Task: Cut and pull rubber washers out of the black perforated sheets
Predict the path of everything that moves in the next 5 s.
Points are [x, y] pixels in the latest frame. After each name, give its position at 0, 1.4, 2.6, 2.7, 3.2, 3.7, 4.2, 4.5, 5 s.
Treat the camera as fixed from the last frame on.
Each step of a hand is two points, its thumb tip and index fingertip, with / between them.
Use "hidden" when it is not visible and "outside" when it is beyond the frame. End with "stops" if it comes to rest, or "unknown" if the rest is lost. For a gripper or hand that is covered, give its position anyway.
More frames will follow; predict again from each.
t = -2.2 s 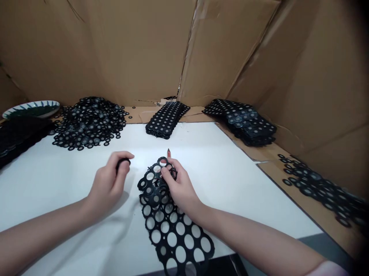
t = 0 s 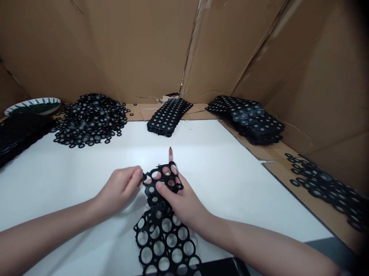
black rubber lattice sheet with large holes: [164, 226] [163, 221] [164, 222] [165, 223] [165, 222] [168, 217] [162, 221] stops
handful of black rubber washers: hidden [116, 153] hidden hidden hidden [114, 152] [121, 163] [125, 169] [132, 179]
left hand: [142, 170]/[135, 186] [122, 157]/[129, 155] [145, 182]/[151, 174] [145, 181]/[151, 174] [148, 187]/[148, 177] [119, 157]/[125, 154] [144, 180]/[148, 183] [151, 189]/[148, 183] [138, 170]/[142, 173]
right hand: [156, 180]/[159, 176] [154, 177]/[161, 178] [153, 182]/[155, 179] [153, 183]/[157, 178] [155, 179]/[155, 178] [154, 179]/[160, 185] [149, 190]/[151, 184] [156, 187]/[155, 187] [153, 189]/[148, 190]

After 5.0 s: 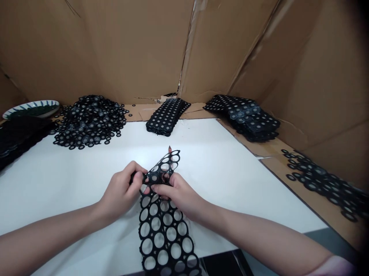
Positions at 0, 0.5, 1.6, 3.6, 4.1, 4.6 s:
black rubber lattice sheet with large holes: [163, 219] [160, 216] [161, 212] hidden [158, 218] [91, 175]
handful of black rubber washers: [133, 178] hidden [121, 182] [86, 104] hidden hidden
left hand: [138, 169]/[142, 172] [140, 182]/[144, 181] [135, 183]/[141, 177] [94, 97]/[90, 97] [146, 151]/[142, 161] [36, 146]/[35, 150]
right hand: [154, 187]/[148, 188] [147, 198]/[150, 188] [150, 188]/[155, 190] unknown

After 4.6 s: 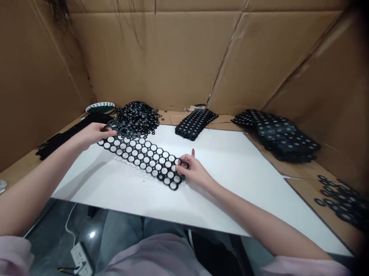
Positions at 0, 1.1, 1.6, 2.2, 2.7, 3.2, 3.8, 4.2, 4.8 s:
black rubber lattice sheet with large holes: [142, 156] [64, 114] [71, 125] [97, 116] [127, 129] [135, 128] [148, 137] [148, 135] [143, 148]
left hand: [118, 133]/[114, 135] [31, 138]/[25, 128] [34, 142]/[33, 133] [75, 122]/[75, 108] [121, 123]/[122, 126] unknown
right hand: [175, 165]/[179, 162] [98, 91]/[91, 85] [94, 103]/[101, 108] [119, 119]/[123, 122] [133, 123]/[136, 123] [156, 133]/[160, 133] [153, 128]/[152, 129] [153, 124]/[153, 131] [152, 143]/[154, 148]

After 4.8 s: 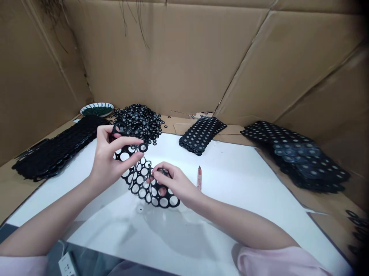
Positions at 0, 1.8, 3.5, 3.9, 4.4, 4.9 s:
black rubber lattice sheet with large holes: [141, 176] [166, 190] [41, 114] [58, 131] [67, 136] [76, 140]
left hand: [140, 150]/[140, 142] [143, 169]/[149, 163] [9, 153]/outside [24, 155]/[22, 142] [49, 145]/[45, 137] [95, 130]/[92, 123]
right hand: [153, 169]/[154, 173] [336, 210]/[346, 218] [82, 80]/[82, 81] [87, 108]/[89, 104] [111, 105]/[114, 105] [190, 182]/[186, 176]

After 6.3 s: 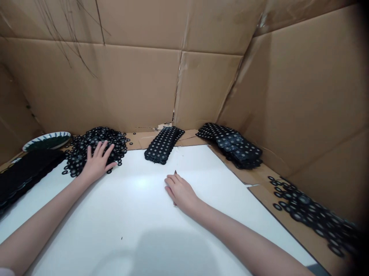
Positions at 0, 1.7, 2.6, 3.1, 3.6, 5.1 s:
black rubber sheet filled with washers: [164, 143] [165, 140] [172, 134] [176, 133] [164, 141] [165, 133]
left hand: [117, 161]/[115, 146] [153, 139]/[152, 138] [164, 135]/[159, 128] [164, 136]/[164, 126] [147, 147]/[144, 145] [138, 133]/[141, 129]
right hand: [168, 186]/[168, 187] [174, 168]/[173, 173] [181, 132]/[174, 128] unknown

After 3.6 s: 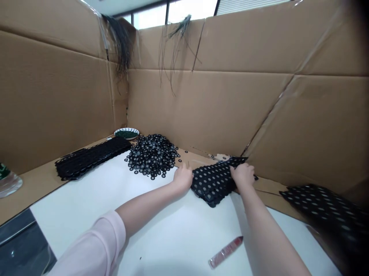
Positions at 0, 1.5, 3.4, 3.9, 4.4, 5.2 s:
black rubber sheet filled with washers: [218, 176] [227, 171] hidden hidden [161, 240] [170, 247]
slim pink pointed cutting tool: [226, 251] [226, 251] outside hidden [207, 236] [181, 214]
left hand: [196, 175]/[193, 170] [195, 158]/[199, 154] unknown
right hand: [231, 166]/[243, 163] [269, 175]/[288, 182] outside unknown

